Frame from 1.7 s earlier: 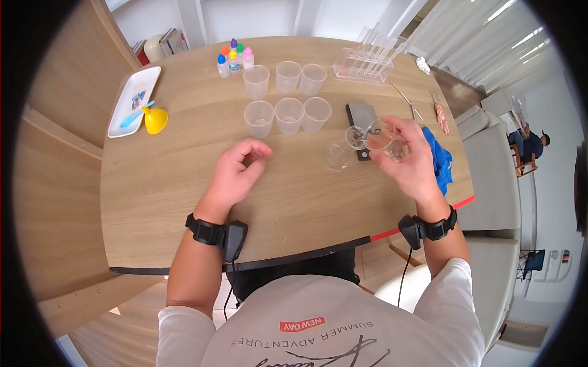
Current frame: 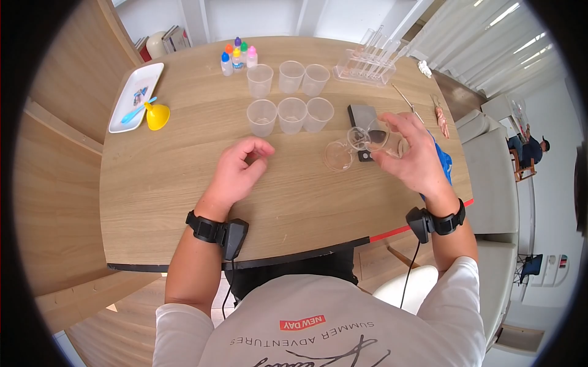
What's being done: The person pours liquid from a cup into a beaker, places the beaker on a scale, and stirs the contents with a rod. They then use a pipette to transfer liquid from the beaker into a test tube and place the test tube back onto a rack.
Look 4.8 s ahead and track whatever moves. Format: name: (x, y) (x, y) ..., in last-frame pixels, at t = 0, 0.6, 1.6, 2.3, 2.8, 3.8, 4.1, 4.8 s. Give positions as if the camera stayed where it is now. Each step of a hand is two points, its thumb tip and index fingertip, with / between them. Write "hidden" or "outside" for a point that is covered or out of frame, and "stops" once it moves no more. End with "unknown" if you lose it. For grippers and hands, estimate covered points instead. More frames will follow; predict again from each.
clear glass beaker: (388, 139) (386, 137) (380, 133) (372, 136) (365, 138) stops
right hand: (380, 154)/(383, 118) (381, 153)/(381, 116) (380, 151)/(369, 116) (382, 150)/(363, 115) (382, 148)/(357, 120) (383, 143)/(356, 121) stops

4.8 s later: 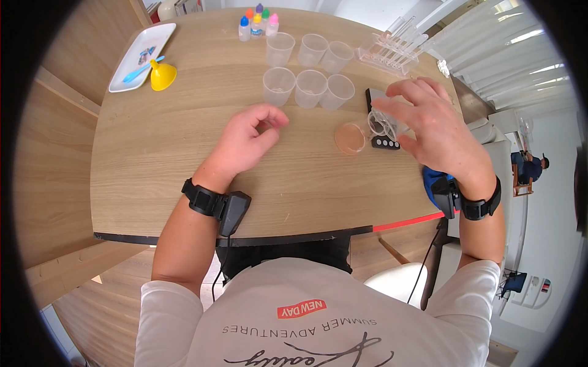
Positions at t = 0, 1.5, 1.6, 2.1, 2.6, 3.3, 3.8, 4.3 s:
clear glass beaker: (394, 120) (404, 121) (406, 120) (408, 101) (399, 100) stops
glass conical flask: (359, 134) (359, 134) (359, 134) (359, 134) (359, 134) (343, 128) (292, 142) (288, 143)
right hand: (406, 132)/(382, 105) (404, 141)/(392, 99) (404, 139)/(395, 96) (398, 105)/(413, 90) (402, 125)/(430, 110) (336, 138)/(347, 115) (288, 157)/(297, 125) (428, 26)/(441, 21)

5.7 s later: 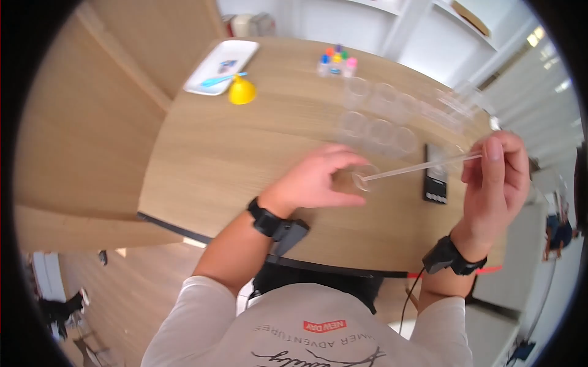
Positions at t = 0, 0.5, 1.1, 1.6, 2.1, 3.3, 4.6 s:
glass stirring rod: (423, 166) (381, 173) (367, 175) (371, 173) (375, 170) (371, 169) (370, 171)
right hand: (492, 145)/(487, 141) (393, 167)/(397, 163) (379, 167)/(383, 167) (376, 160)/(379, 159) (382, 161)/(383, 160) (379, 165)/(380, 164) (373, 166)/(377, 167)

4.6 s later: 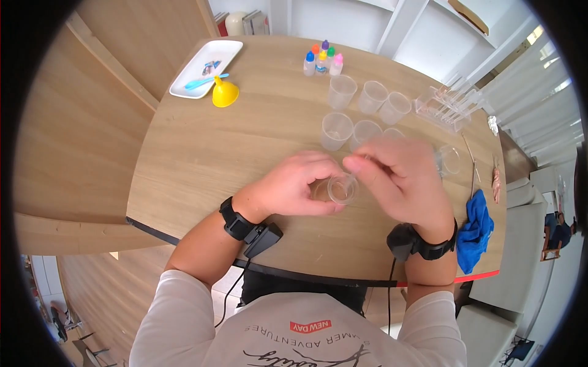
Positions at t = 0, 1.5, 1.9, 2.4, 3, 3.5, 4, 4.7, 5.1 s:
right hand: (349, 174)/(354, 174) (354, 169)/(359, 170) (354, 164)/(359, 168) (353, 162)/(358, 164) (352, 168)/(358, 170) (354, 167)/(357, 171) (351, 170)/(357, 174) (354, 169)/(358, 170) (356, 165)/(359, 168)

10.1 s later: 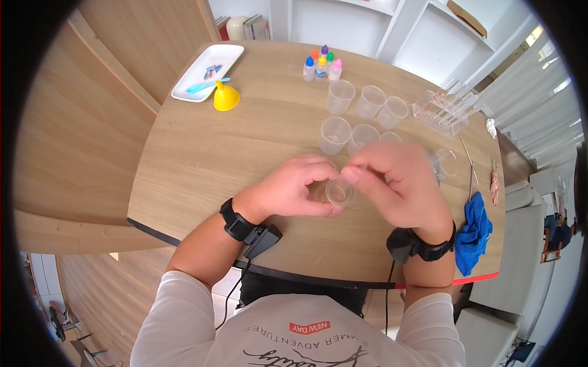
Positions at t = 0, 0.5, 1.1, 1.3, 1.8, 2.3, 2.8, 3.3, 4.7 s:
right hand: (356, 169)/(359, 171) (354, 178)/(357, 179) (356, 168)/(360, 172) (357, 170)/(362, 173) (357, 170)/(359, 172) (358, 170)/(361, 171) (356, 175)/(358, 177) (354, 180)/(358, 180) (351, 185)/(354, 185)

